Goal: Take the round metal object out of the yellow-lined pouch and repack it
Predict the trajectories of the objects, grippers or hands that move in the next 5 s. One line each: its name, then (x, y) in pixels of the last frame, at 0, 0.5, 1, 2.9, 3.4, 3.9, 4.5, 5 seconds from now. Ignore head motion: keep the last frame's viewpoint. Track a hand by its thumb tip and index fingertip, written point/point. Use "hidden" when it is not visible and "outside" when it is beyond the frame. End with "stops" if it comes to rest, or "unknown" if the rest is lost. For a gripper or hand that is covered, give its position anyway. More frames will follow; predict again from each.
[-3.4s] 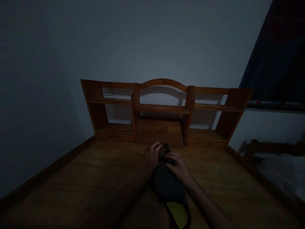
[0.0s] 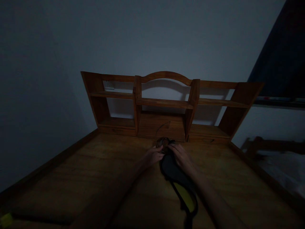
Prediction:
small round shiny object: (163, 144) (162, 148) (162, 149) (159, 149) (160, 151) (161, 151) (155, 144) (162, 145)
gray and yellow cloth pouch: (179, 180) (180, 183) (180, 184) (180, 180) (180, 181) (180, 187) (180, 179) (179, 178)
left hand: (164, 146)/(168, 145) (165, 156)/(167, 146) (164, 145)/(165, 145) (160, 142)/(164, 144) (161, 142)/(165, 147) unknown
right hand: (177, 155)/(167, 146) (174, 160)/(164, 151) (173, 161)/(161, 153) (173, 158)/(163, 148) (173, 160)/(163, 152) (172, 158)/(167, 155) (180, 151)/(175, 144) (177, 151)/(173, 143)

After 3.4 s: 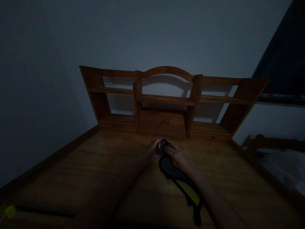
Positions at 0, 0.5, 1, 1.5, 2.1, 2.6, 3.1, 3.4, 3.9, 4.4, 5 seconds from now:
small round shiny object: (160, 147) (162, 147) (156, 141) (162, 141) (163, 143) (164, 143) (166, 146) (166, 146) (164, 144) stops
gray and yellow cloth pouch: (180, 177) (180, 182) (180, 175) (179, 173) (178, 178) (175, 184) (175, 183) (174, 181) (171, 179) stops
right hand: (173, 156)/(163, 148) (172, 154)/(168, 151) (180, 147)/(176, 140) (177, 148)/(174, 140) (174, 154)/(166, 147) (171, 158)/(167, 149) (172, 158)/(169, 150) (172, 158)/(168, 152) (173, 158)/(166, 149) stops

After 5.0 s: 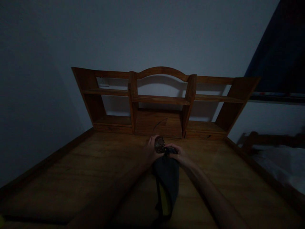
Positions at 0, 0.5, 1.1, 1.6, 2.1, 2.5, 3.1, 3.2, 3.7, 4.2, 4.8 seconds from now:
gray and yellow cloth pouch: (167, 181) (167, 178) (171, 177) (171, 179) (170, 179) (171, 178) (171, 177) (171, 177) (172, 180) (172, 179) (174, 176)
right hand: (170, 157)/(165, 148) (171, 156)/(162, 148) (171, 154)/(160, 145) (171, 154)/(161, 149) (167, 155)/(164, 149) (170, 155)/(160, 147) (170, 155)/(160, 147) (170, 155)/(160, 147) (168, 155)/(163, 149) (164, 156)/(165, 150) (166, 153)/(165, 150)

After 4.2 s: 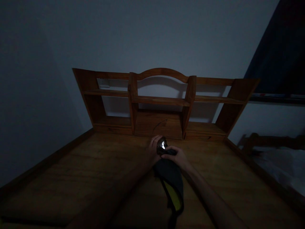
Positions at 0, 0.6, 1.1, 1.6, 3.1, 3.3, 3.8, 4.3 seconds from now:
gray and yellow cloth pouch: (171, 181) (173, 178) (171, 180) (173, 187) (178, 180) (178, 182) stops
right hand: (163, 157)/(165, 151) (166, 154)/(165, 151) (168, 155)/(162, 151) (170, 158)/(163, 152) (170, 145)/(167, 146) (165, 150)/(163, 147) (168, 150)/(169, 160) (168, 148)/(164, 148)

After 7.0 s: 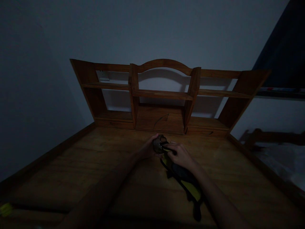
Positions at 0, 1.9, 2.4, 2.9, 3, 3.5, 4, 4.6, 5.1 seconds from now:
left hand: (158, 135)/(165, 142) (161, 135)/(166, 147) (164, 141)/(165, 142) (166, 150)/(165, 138) (166, 150)/(165, 138) (166, 153)/(165, 137) (166, 152)/(165, 137) (166, 148)/(164, 136) (166, 149)/(167, 140)
right hand: (171, 152)/(161, 147) (173, 153)/(165, 148) (176, 153)/(168, 144) (176, 142)/(170, 142) (175, 145)/(169, 143) (170, 150)/(168, 143) (169, 149)/(171, 146) stops

